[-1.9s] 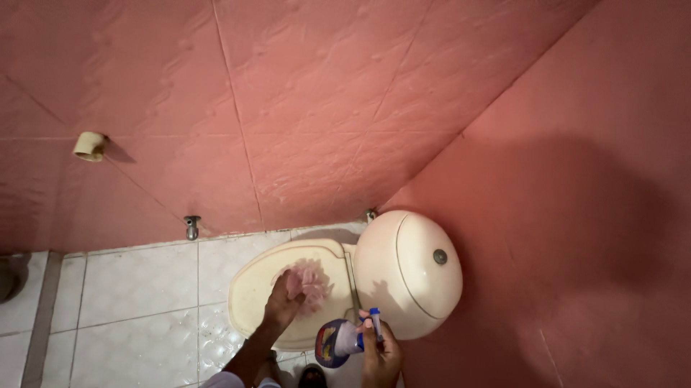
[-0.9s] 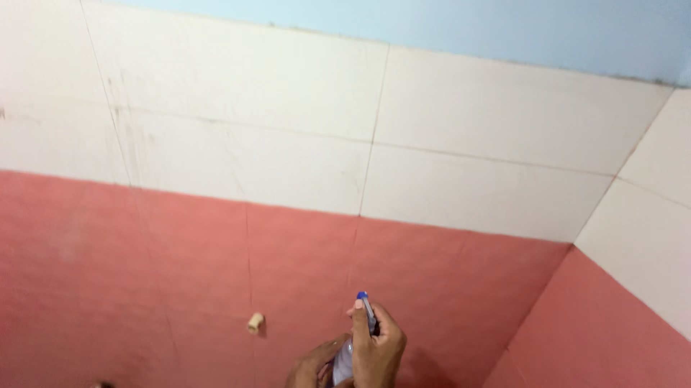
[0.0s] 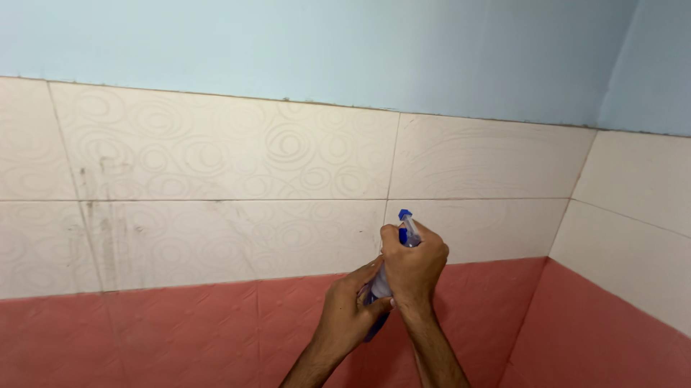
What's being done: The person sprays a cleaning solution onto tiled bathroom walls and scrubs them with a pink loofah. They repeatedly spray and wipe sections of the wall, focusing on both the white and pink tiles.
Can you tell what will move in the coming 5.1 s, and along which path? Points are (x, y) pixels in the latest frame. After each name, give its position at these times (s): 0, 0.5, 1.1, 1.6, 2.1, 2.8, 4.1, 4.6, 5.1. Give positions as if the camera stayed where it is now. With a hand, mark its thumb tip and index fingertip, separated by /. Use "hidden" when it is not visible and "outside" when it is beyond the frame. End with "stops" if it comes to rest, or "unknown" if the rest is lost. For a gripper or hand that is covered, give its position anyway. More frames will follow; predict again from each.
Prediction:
blue spray bottle: (385, 278) (373, 269) (342, 264) (307, 255) (290, 258) (209, 270) (103, 315) (126, 329) (151, 344)
left hand: (395, 304)/(382, 254) (384, 293)/(371, 248) (349, 288)/(341, 241) (321, 273)/(310, 228) (298, 279)/(300, 231) (222, 288)/(227, 239) (123, 331)/(124, 290) (141, 350)/(149, 304) (159, 364)/(163, 318)
right hand: (394, 228)/(394, 250) (377, 218)/(384, 242) (346, 205)/(342, 220) (309, 188)/(307, 210) (296, 183)/(304, 227) (220, 202)/(224, 230) (99, 249)/(105, 276) (110, 261)/(116, 289) (145, 280)/(148, 306)

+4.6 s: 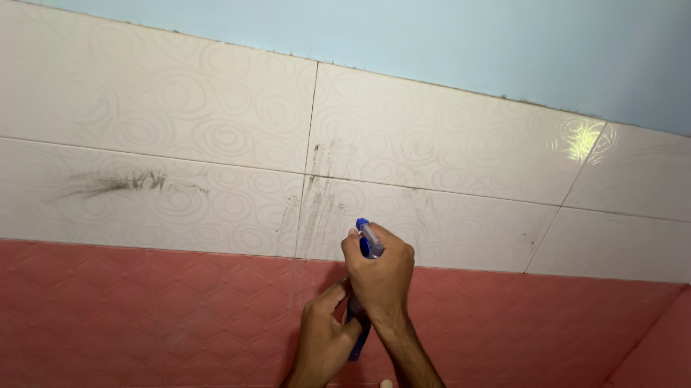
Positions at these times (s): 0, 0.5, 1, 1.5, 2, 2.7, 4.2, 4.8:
blue spray bottle: (358, 295) (375, 313) (390, 331) (390, 337) (423, 337) (467, 344) (558, 386) (533, 385)
left hand: (363, 315)/(361, 274) (378, 331)/(375, 290) (397, 346)/(389, 315) (399, 351)/(393, 318) (431, 354)/(425, 317) (475, 360)/(476, 331) outside/(564, 366) outside/(530, 362)
right hand: (353, 233)/(359, 260) (369, 254)/(373, 278) (377, 284)/(383, 302) (376, 293)/(379, 302) (420, 288)/(423, 300) (461, 295)/(467, 311) (559, 340)/(567, 357) (531, 339)/(538, 356)

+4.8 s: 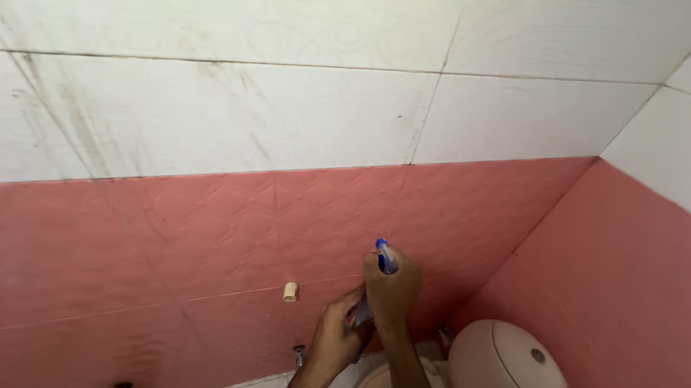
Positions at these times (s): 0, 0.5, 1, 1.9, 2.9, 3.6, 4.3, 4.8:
blue spray bottle: (368, 303) (296, 313) (247, 319) (167, 340) (161, 384) outside (322, 377) (386, 383)
left hand: (373, 322)/(372, 277) (300, 331)/(301, 285) (255, 338)/(263, 297) (185, 356)/(187, 309) outside/(182, 354) outside/(251, 366) outside/(339, 357) outside/(402, 366)
right hand: (374, 253)/(380, 271) (300, 256)/(307, 274) (247, 263)/(260, 275) (156, 279)/(173, 297) (154, 322)/(165, 335) (234, 327)/(241, 339) (329, 311)/(336, 324) (388, 324)/(395, 335)

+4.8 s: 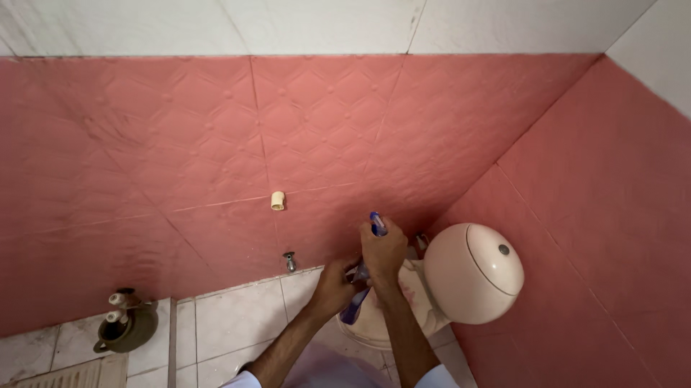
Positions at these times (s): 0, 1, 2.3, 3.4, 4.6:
blue spray bottle: (362, 274) (324, 283) (210, 313) (292, 297) (331, 281)
left hand: (371, 281)/(377, 261) (330, 291)/(331, 265) (218, 317)/(221, 289) (303, 305)/(298, 282) (335, 294)/(333, 273)
right hand: (367, 224)/(372, 234) (323, 238)/(330, 245) (194, 262)/(206, 270) (278, 253)/(285, 262) (327, 260)/(323, 262)

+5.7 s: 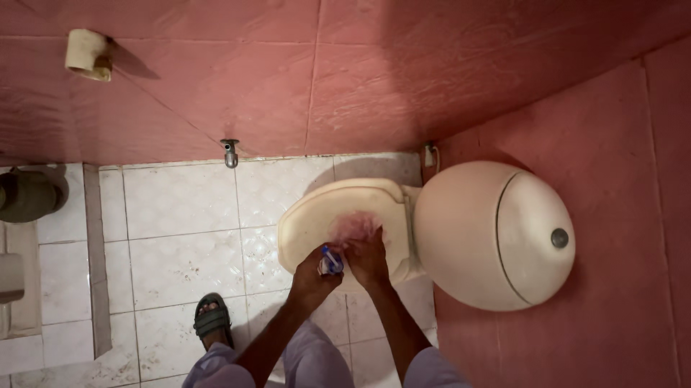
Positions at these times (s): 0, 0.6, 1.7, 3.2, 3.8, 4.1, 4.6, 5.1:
pink mesh loofah: (355, 233) (371, 222) hidden hidden hidden hidden hidden hidden
left hand: (340, 272)/(336, 247) (331, 297)/(316, 240) unknown
right hand: (346, 247)/(347, 242) (385, 252)/(389, 232) unknown

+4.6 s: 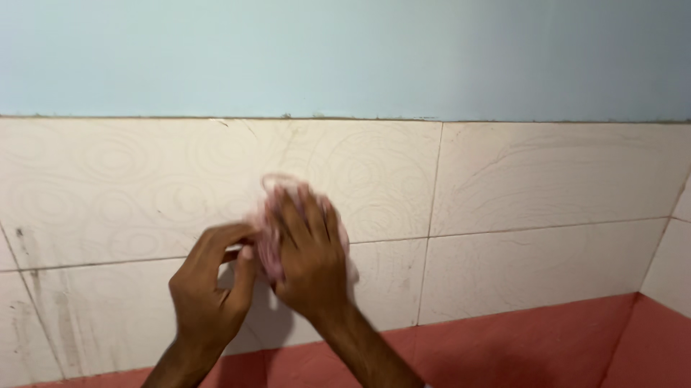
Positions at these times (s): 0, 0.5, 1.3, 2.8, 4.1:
pink mesh loofah: (294, 235) (361, 160) (305, 174) (139, 202) (96, 336)
left hand: (248, 243)/(254, 226) (233, 266)/(245, 239) (216, 270)/(212, 223) (93, 344)/(82, 296) (13, 377)/(37, 316)
right hand: (262, 252)/(285, 203) (333, 145)/(377, 102) (263, 188)/(299, 126) (106, 209)/(135, 145) (54, 338)/(66, 291)

